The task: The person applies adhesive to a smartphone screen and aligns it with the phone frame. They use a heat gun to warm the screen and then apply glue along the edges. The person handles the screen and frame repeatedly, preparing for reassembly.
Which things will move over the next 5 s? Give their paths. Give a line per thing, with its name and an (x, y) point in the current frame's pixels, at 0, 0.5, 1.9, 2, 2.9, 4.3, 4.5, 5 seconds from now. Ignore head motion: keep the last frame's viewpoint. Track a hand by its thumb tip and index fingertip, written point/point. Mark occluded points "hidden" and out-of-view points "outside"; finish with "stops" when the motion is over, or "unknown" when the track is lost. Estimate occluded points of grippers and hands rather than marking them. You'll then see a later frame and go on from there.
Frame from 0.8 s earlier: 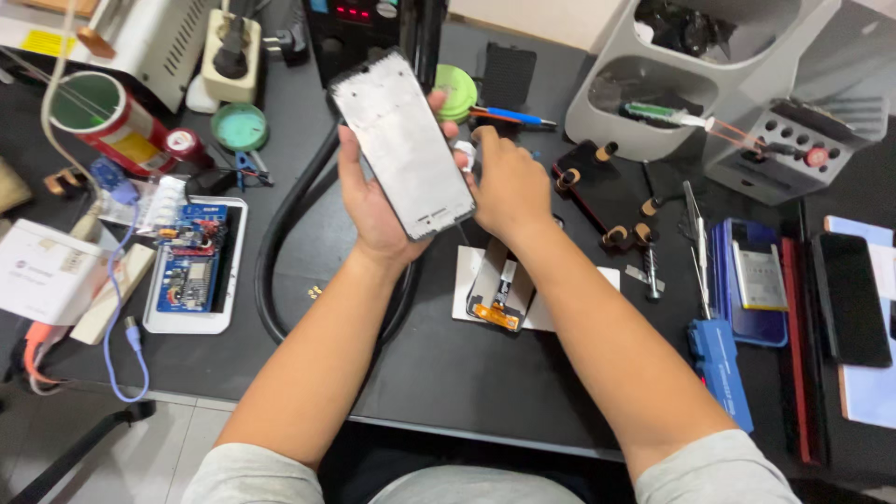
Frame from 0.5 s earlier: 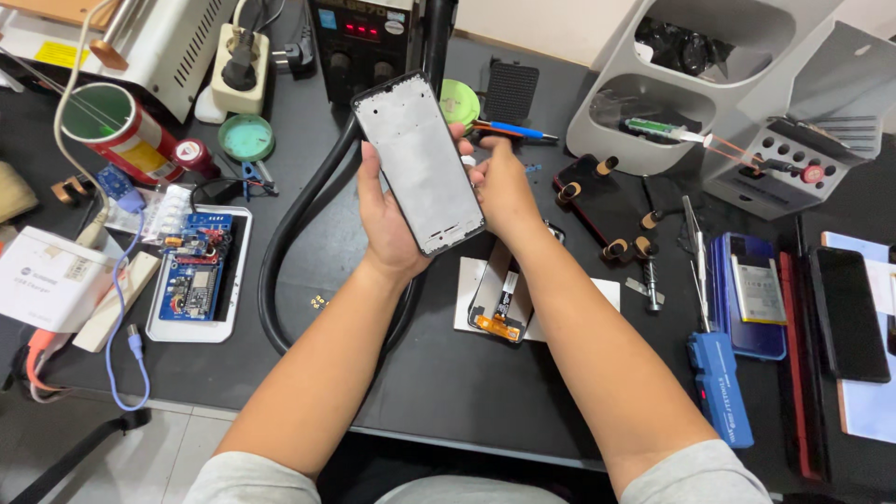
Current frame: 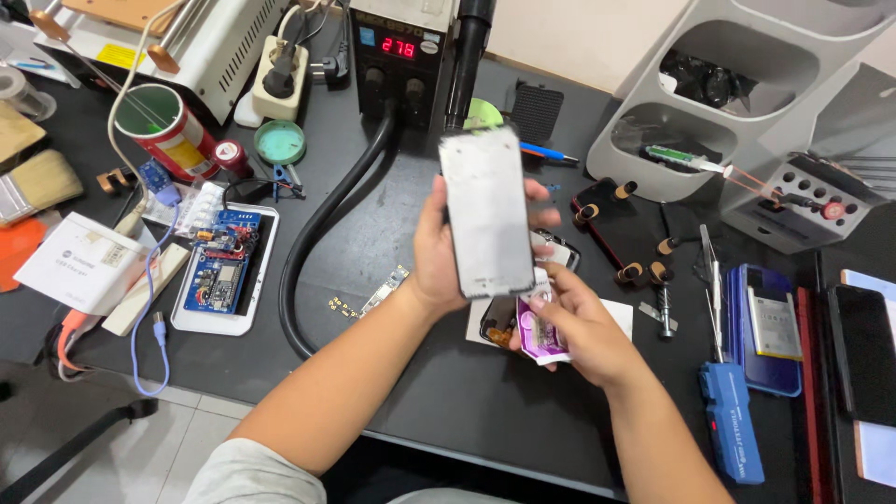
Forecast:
smartphone frame with grey inner plate: (486, 211) (483, 225) (444, 209) (441, 208) (435, 190) (520, 264) (516, 255) (507, 266)
purple and white glue tube: (540, 326) hidden (535, 294) (529, 294) (583, 273) (582, 245) (574, 238) (569, 243)
left hand: (430, 177)/(522, 177) (431, 186)/(520, 190) (393, 181)/(463, 161) (390, 184)/(456, 160) (392, 168)/(447, 146) (511, 243)/(548, 253) (499, 230)/(547, 243) (502, 219)/(545, 245)
right hand: (534, 299)/(520, 267) (533, 303)/(537, 255) (518, 289)/(527, 269) (518, 295)/(526, 285) (560, 283)/(591, 278) (565, 264)/(615, 241) (565, 261)/(559, 258) (555, 265)/(551, 256)

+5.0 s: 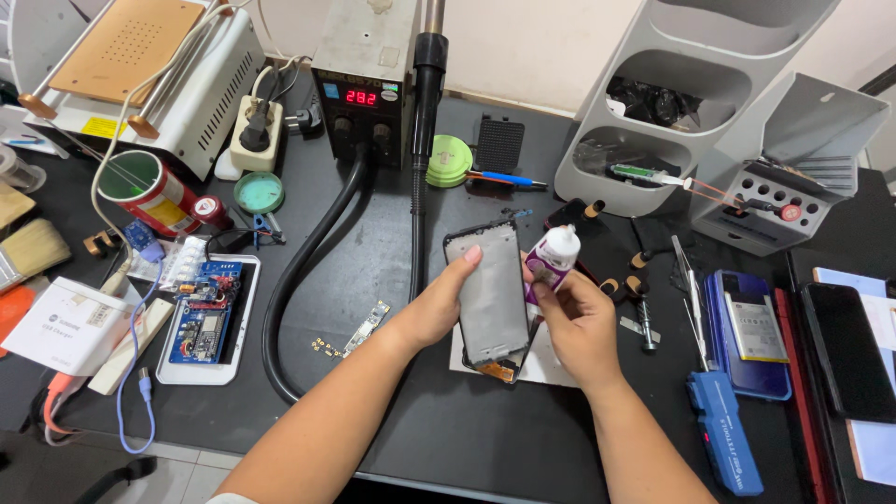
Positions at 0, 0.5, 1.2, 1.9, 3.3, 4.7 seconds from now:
smartphone frame with grey inner plate: (489, 293) (491, 296) (493, 303) (495, 309) (482, 296) (465, 310)
purple and white glue tube: (547, 265) (560, 269) (555, 280) (563, 280) (558, 277) (528, 290)
left hand: (479, 247)/(524, 269) (503, 276)/(527, 268) (505, 274)/(519, 270) (507, 286)/(532, 288) (495, 280)/(513, 276) (457, 271)/(494, 286)
right hand: (536, 288)/(532, 279) (544, 288)/(535, 272) (539, 290)/(534, 279) (543, 288)/(537, 280) (537, 295)/(581, 256) (501, 341)/(522, 309)

